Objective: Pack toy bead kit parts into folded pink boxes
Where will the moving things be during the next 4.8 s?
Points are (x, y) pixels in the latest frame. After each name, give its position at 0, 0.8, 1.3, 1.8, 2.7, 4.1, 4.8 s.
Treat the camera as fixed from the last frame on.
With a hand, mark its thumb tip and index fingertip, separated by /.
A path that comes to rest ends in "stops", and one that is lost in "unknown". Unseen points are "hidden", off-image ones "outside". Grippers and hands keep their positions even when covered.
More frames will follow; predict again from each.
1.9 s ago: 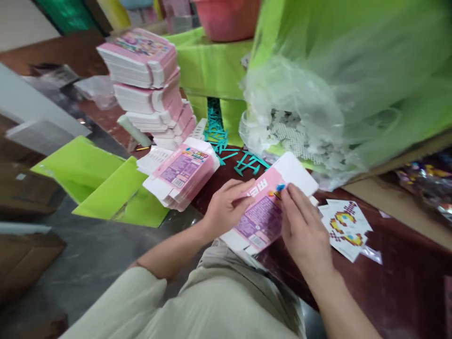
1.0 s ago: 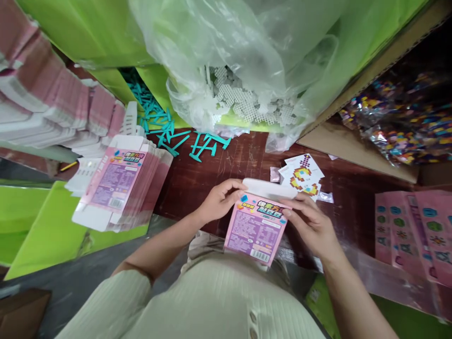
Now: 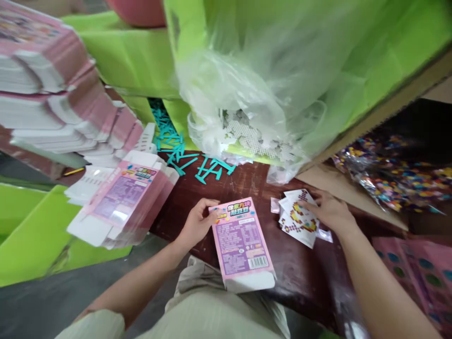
pink bead kit box: (242, 243) (221, 237) (221, 240) (230, 231) hidden (255, 245) (272, 266)
printed pattern card: (302, 217) (248, 151) (247, 207) hidden hidden hidden hidden
bag of colorful beads: hidden hidden hidden hidden hidden (327, 211) (300, 242)
left hand: (218, 211)/(216, 209) (203, 179)/(202, 169) (228, 228)/(235, 191) (217, 261)/(235, 213) unknown
right hand: (300, 199)/(308, 194) (251, 151)/(259, 140) (249, 209)/(249, 204) unknown

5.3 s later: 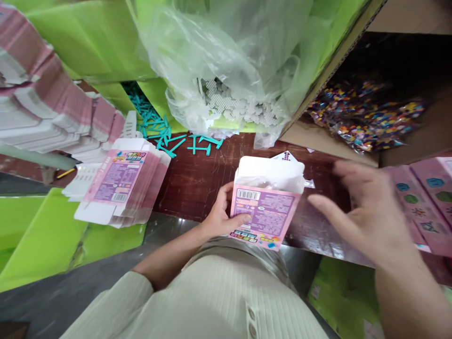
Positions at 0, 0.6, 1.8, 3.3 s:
pink bead kit box: (264, 209) (262, 235) (281, 227) (266, 243)
bag of colorful beads: (272, 191) (268, 203) (279, 214) hidden
left hand: (252, 220)/(238, 182) (258, 224)/(257, 195) unknown
right hand: (299, 198)/(314, 169) (271, 213)/(272, 198) (265, 206)/(269, 208) (288, 244)/(288, 230)

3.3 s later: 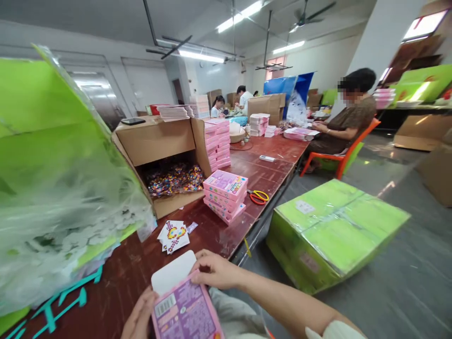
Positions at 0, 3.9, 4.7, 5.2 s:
pink bead kit box: (184, 309) (223, 178) stops
pink bead kit box: hidden (196, 288) outside outside
right hand: (190, 285)/(189, 275) (198, 275)/(198, 270) (94, 292)/(89, 288) (72, 299)/(73, 299)

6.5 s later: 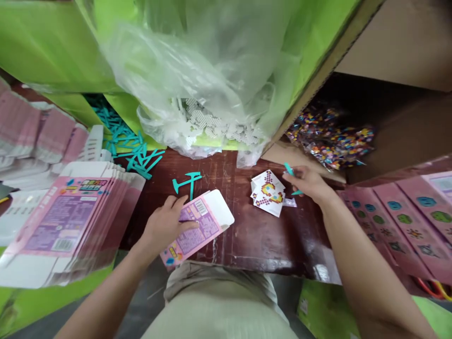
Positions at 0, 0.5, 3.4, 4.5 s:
pink bead kit box: (194, 227) (208, 228) (220, 228) (247, 254)
bag of colorful beads: hidden hidden (284, 159) (262, 227)
left hand: (193, 219)/(185, 197) (206, 217)/(200, 205) (210, 226)/(205, 211) (236, 248)/(229, 229)
right hand: (280, 173)/(287, 172) (282, 178)/(292, 183) (282, 159)/(291, 158) (273, 223)/(278, 200)

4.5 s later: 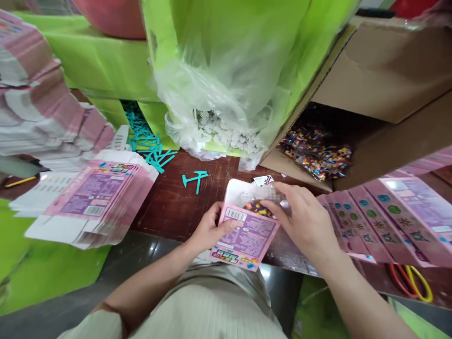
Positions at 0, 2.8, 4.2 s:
pink bead kit box: (246, 232) (239, 255) (239, 266)
right hand: (268, 199)/(273, 185) (264, 248)/(257, 237) (261, 244)/(258, 234)

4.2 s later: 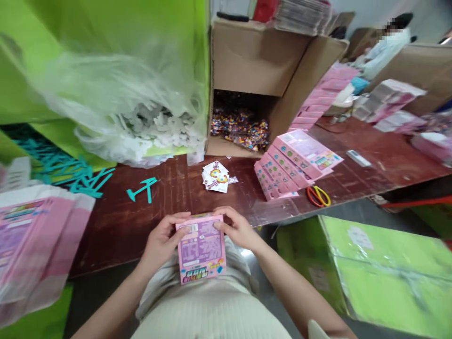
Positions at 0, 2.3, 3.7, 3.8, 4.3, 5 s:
pink bead kit box: (201, 249) (321, 141) hidden hidden hidden hidden
pink bead kit box: (14, 231) (184, 208) (208, 227) (209, 229) (185, 227) (158, 234)
right hand: (214, 221)/(211, 214) (190, 190)/(177, 183) (214, 193)/(217, 195) (214, 196)/(218, 198) (229, 179)/(231, 175) (142, 187)/(142, 182)

